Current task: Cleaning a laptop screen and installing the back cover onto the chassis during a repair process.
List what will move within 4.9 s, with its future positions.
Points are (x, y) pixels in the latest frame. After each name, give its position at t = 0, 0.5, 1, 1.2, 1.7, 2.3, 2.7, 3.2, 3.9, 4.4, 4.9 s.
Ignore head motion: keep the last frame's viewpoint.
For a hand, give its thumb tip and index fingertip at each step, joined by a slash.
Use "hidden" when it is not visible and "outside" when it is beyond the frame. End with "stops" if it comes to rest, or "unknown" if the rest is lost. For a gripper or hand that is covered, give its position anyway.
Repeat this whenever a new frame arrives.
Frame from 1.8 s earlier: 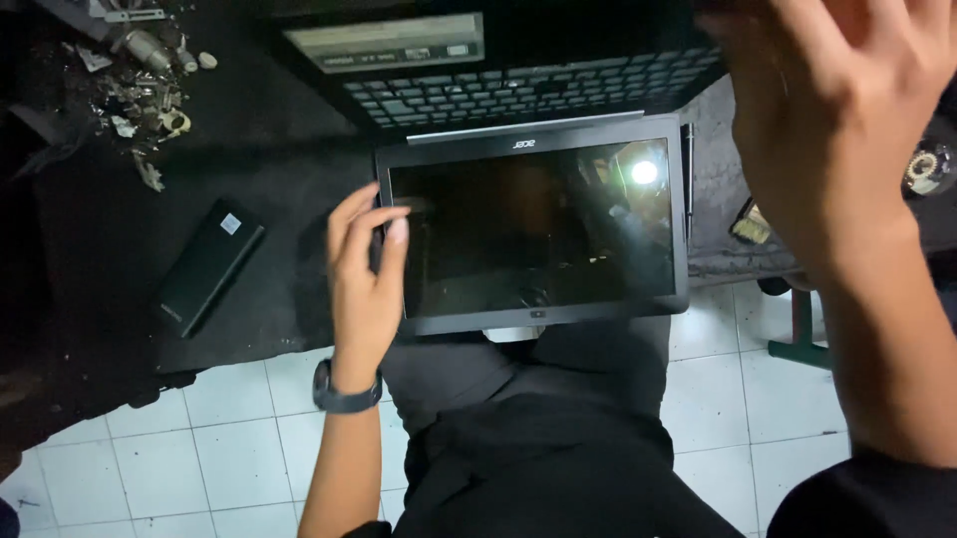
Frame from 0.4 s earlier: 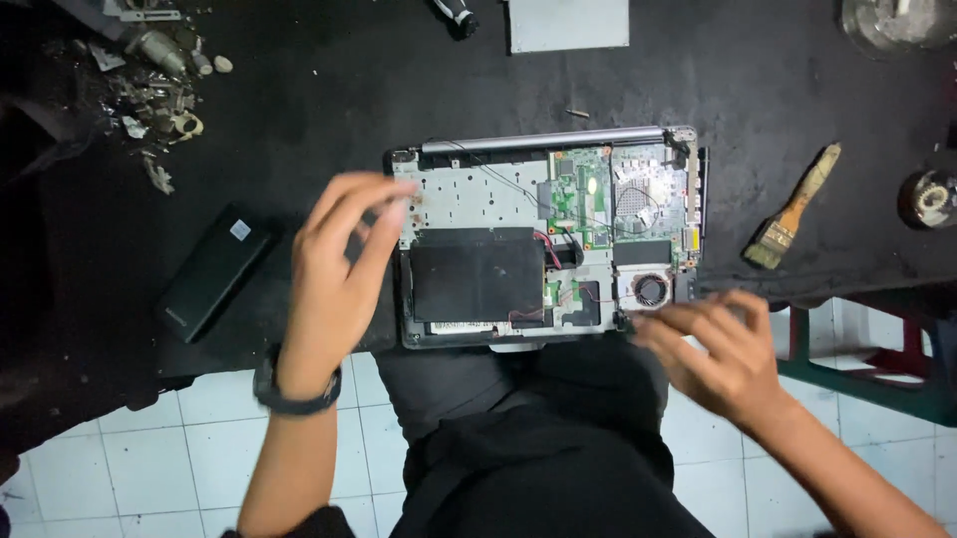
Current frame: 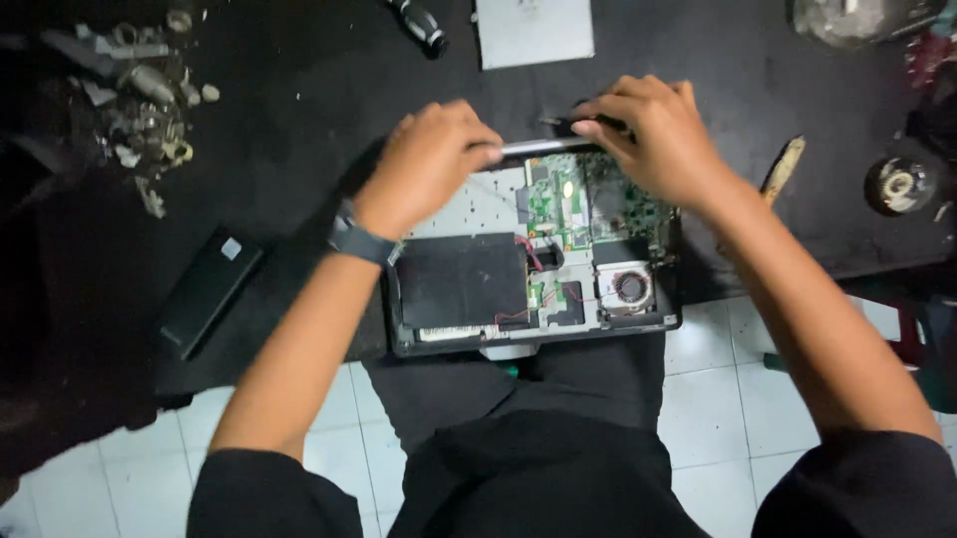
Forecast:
left hand: (496, 155)/(499, 145) (413, 147)/(417, 155) (390, 158)/(392, 160) (388, 162)/(390, 163) (418, 159)/(417, 155) (429, 157)/(430, 162) (464, 153)/(462, 159) (457, 153)/(460, 153) (396, 140)/(411, 136) (425, 221)/(435, 197) (489, 268)/(487, 224)
right hand: (583, 132)/(578, 117) (528, 161)/(519, 140) (492, 161)/(481, 141) (473, 162)/(464, 145) (461, 153)/(459, 152) (487, 153)/(489, 146) (597, 142)/(607, 134) (604, 142)/(605, 134) (600, 165)/(595, 154) (682, 326)/(721, 285) (607, 246)/(619, 218)

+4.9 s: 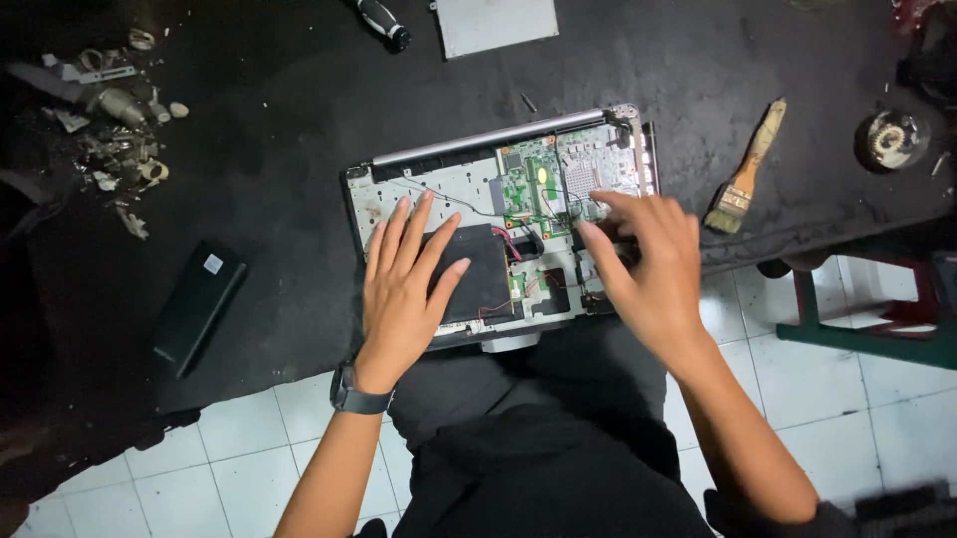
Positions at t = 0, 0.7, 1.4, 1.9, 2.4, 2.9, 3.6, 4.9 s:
left hand: (466, 262)/(460, 218) (462, 264)/(457, 221) (560, 242)/(557, 202) (578, 245)/(564, 196) (571, 236)/(566, 193) (572, 242)/(566, 194) (579, 247)/(566, 195) (583, 206)/(571, 199)
right hand: (581, 230)/(590, 199) (595, 159)/(595, 155) (579, 166)/(578, 162) (587, 166)/(590, 161) (610, 169)/(598, 158) (606, 179)/(605, 174) (604, 179)/(610, 177) (615, 187)/(613, 174)

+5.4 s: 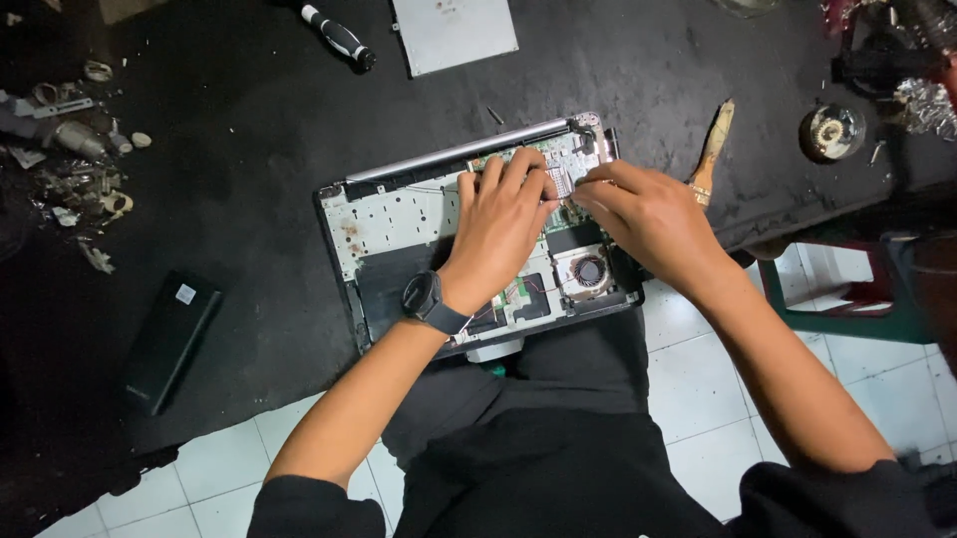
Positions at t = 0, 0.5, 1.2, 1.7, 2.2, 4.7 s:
left hand: (552, 204)/(543, 205) (554, 204)/(547, 205) (553, 207)/(549, 202) (487, 245)/(489, 220) (434, 296)/(423, 253) (424, 296)/(419, 281)
right hand: (591, 197)/(583, 201) (595, 202)/(579, 202) (591, 198)/(589, 202) (657, 218)/(651, 208) (625, 306)/(673, 276) outside

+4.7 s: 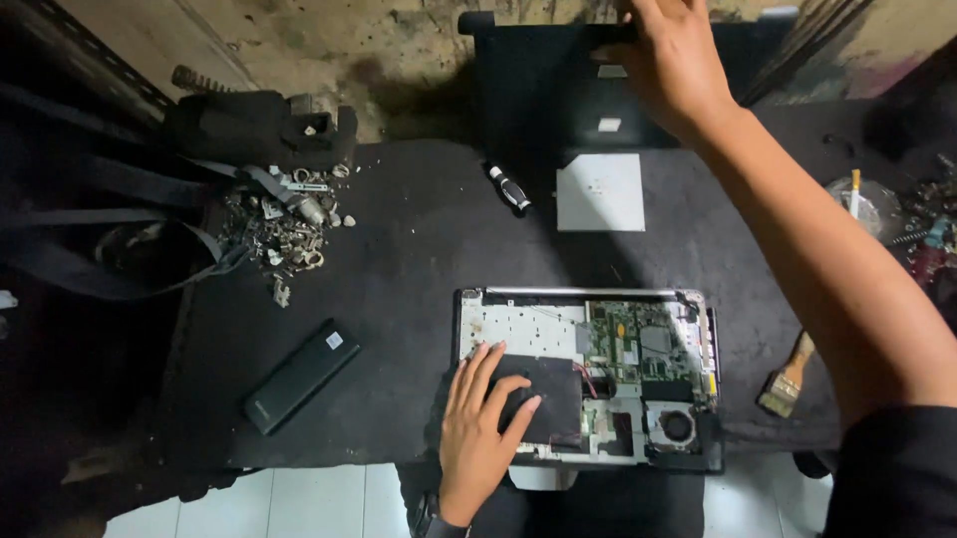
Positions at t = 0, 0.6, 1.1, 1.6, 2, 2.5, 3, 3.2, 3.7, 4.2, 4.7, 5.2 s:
Acer laptop: (586, 377) (586, 377) (586, 377) (586, 377) (586, 377) (579, 368) (567, 419) (564, 413) (569, 411) (575, 414) (573, 415) (566, 436)
dark gray laptop back cover: (621, 87) (634, 340) (593, 380) (585, 381) (585, 377) (582, 369) (568, 419) (565, 413) (569, 411) (575, 414) (574, 415) (566, 439)
left hand: (535, 400)/(530, 385) (431, 432)/(442, 425) (438, 513)/(451, 501) (460, 460)/(448, 436) (463, 459)/(450, 446) (467, 457)/(452, 445) (442, 498)/(434, 481) (436, 484)/(443, 467) (446, 483)/(452, 469) (446, 468)/(467, 468) (449, 466)/(458, 458) (442, 496)/(449, 467)
right hand: (610, 42)/outside (630, 262)/(611, 228) (576, 311)/(560, 292) (564, 313)/(547, 293) (689, 359)/(682, 352) (725, 455)/(715, 456) (723, 517)/(705, 500) (719, 509)/(703, 499) (722, 497)/(690, 472) (725, 494)/(694, 466) (719, 485)/(707, 507) (731, 459)/(711, 428)

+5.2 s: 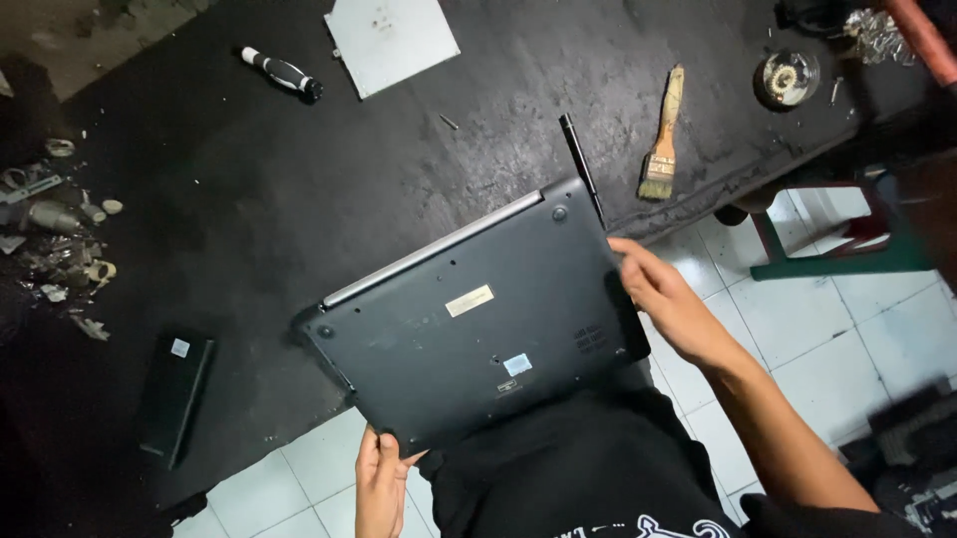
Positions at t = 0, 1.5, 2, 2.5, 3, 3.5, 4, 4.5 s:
Acer laptop: (476, 318) (426, 260) (409, 241) (418, 222) (417, 237) (411, 234) (441, 264) (434, 238)
dark gray laptop back cover: (476, 321) (427, 260) (408, 236) (417, 217) (418, 236) (411, 234) (441, 264) (434, 238)
left hand: (384, 429)/(387, 397) (326, 405)/(317, 366) (280, 382)/(293, 345) (298, 357)/(306, 327) (306, 362)/(324, 388) (317, 358)/(293, 347) (329, 382)/(307, 365) (323, 359)/(310, 336)
right hand: (625, 268)/(606, 244) (508, 117)/(494, 115) (503, 151)/(495, 161) (512, 259)/(512, 276) (445, 342)/(446, 377) (442, 165)/(444, 100) (467, 196)/(468, 130) (469, 152)/(468, 100)

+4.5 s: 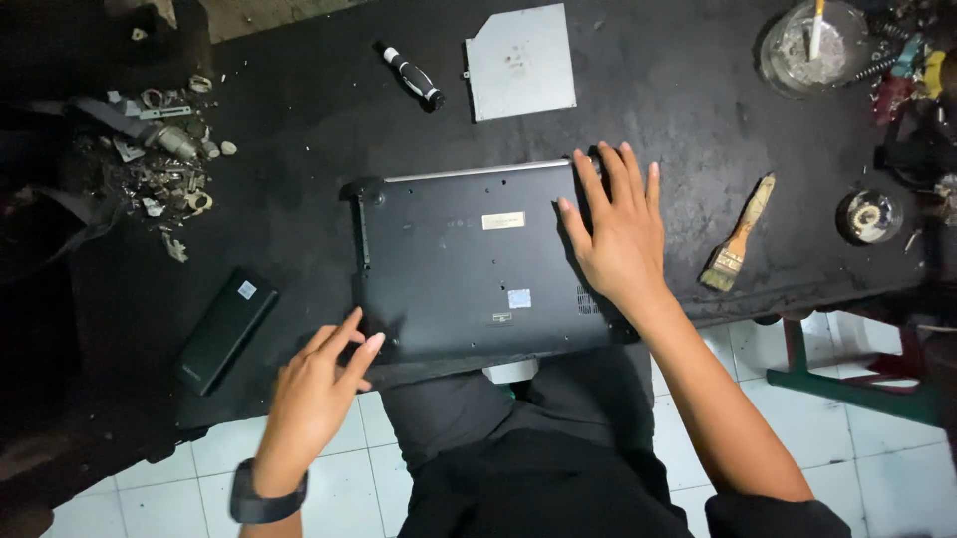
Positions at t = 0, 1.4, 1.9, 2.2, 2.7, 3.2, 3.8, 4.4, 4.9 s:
slim black precision screwdriver: (654, 242) (654, 242) (654, 242) (654, 242) (654, 242) (654, 242) (662, 262) (623, 490) (522, 462)
left hand: (377, 342)/(364, 315) (440, 241)/(407, 191) (432, 234)/(364, 188) (431, 234)/(362, 192) (432, 241)/(361, 198) (430, 245)/(366, 201) (416, 246)/(375, 203) (635, 501)/(635, 456) (516, 463)/(531, 451)
right hand: (565, 201)/(578, 154) (551, 171)/(548, 158) (552, 162)/(556, 159) (613, 133)/(623, 122) (673, 153)/(689, 152) (698, 284)/(692, 258) (670, 297)/(682, 301) (652, 474)/(644, 467) (682, 250)/(682, 244)

